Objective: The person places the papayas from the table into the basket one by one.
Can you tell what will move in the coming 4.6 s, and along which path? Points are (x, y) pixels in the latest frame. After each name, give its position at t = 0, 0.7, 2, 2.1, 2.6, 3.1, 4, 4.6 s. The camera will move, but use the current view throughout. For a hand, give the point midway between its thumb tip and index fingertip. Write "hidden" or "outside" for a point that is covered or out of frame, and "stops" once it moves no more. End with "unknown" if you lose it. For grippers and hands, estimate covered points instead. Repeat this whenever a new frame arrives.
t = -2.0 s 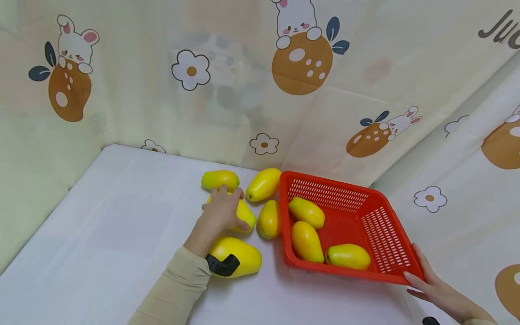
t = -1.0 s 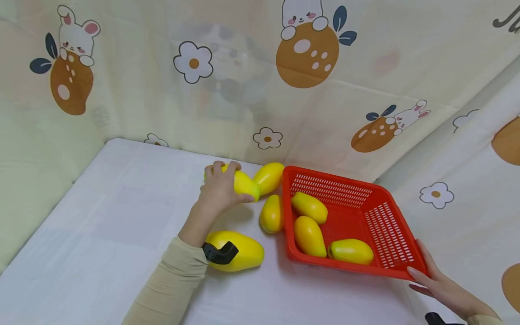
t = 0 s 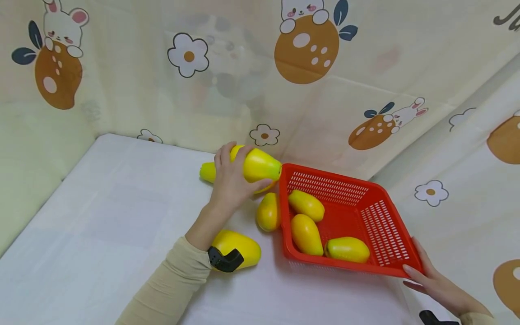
large yellow papaya: (255, 166) (299, 187) (323, 221) (333, 221) (312, 230) stops
left hand: (271, 163) (312, 192) (323, 228) (319, 228) (317, 226) (309, 198) (230, 156) (225, 171)

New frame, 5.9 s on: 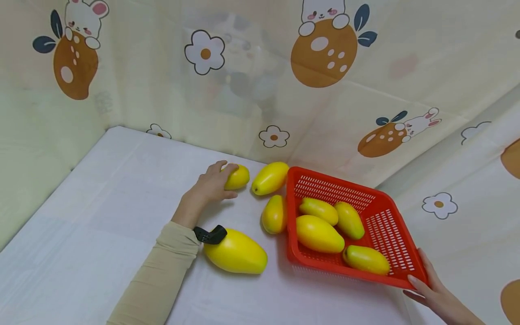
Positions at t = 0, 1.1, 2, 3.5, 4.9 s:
small yellow-green papaya: (233, 177) (231, 182) (219, 196) (227, 184) (247, 162)
left hand: (248, 180) (241, 175) (242, 184) (243, 181) (263, 163)

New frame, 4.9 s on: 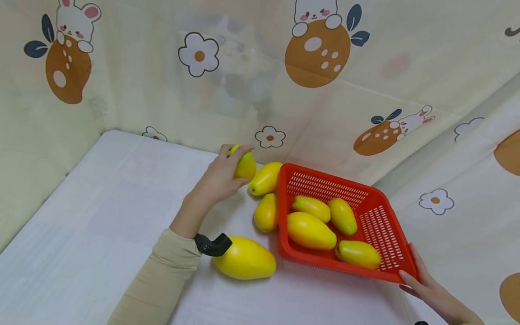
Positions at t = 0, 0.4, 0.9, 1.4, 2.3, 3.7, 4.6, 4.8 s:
small yellow-green papaya: (243, 163) (261, 164) (269, 164) (293, 183) (304, 208) (307, 241) stops
left hand: (259, 164) (277, 165) (285, 163) (309, 184) (319, 213) (307, 247) (299, 187) (279, 173)

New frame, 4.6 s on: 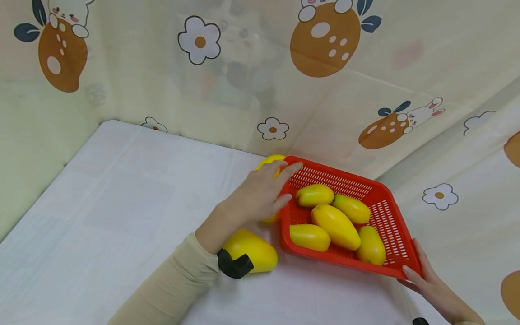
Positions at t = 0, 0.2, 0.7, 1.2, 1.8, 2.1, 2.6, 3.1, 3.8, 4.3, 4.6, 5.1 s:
large yellow papaya: (247, 252) (247, 252) (247, 252) (247, 252) (247, 252) (247, 252) (246, 255) (241, 255) (225, 221) (227, 180) (224, 176) (233, 173)
left hand: (303, 181) (282, 167) (261, 177) (258, 198) (262, 215) (264, 227) (266, 247) (264, 251) (248, 216) (244, 175) (240, 169) (247, 168)

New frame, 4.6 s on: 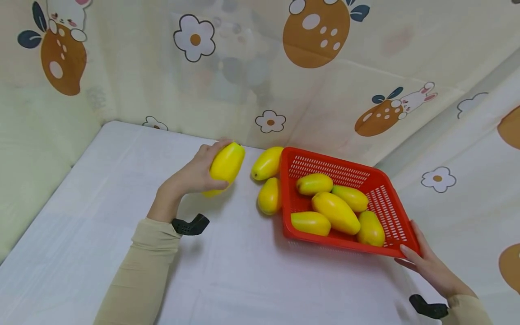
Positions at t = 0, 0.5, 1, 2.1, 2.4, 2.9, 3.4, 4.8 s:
large yellow papaya: (224, 169) (233, 166) (243, 171) (248, 159) (247, 159) (247, 159) (244, 154) (255, 132)
left hand: (240, 162) (247, 161) (252, 168) (266, 168) (265, 168) (265, 169) (262, 157) (269, 136)

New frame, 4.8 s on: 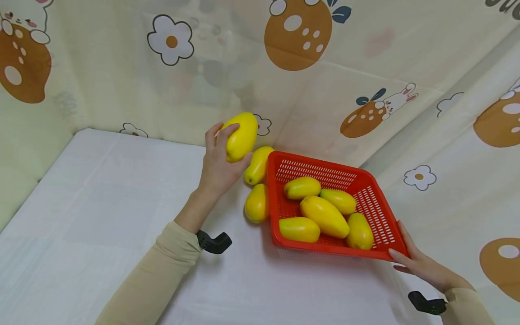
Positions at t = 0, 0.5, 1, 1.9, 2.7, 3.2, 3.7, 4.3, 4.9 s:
large yellow papaya: (239, 136) (261, 147) (293, 178) (299, 211) (301, 210) (294, 204) stops
left hand: (254, 141) (276, 152) (306, 185) (313, 218) (313, 222) (308, 215) (304, 201) (264, 167) (272, 183)

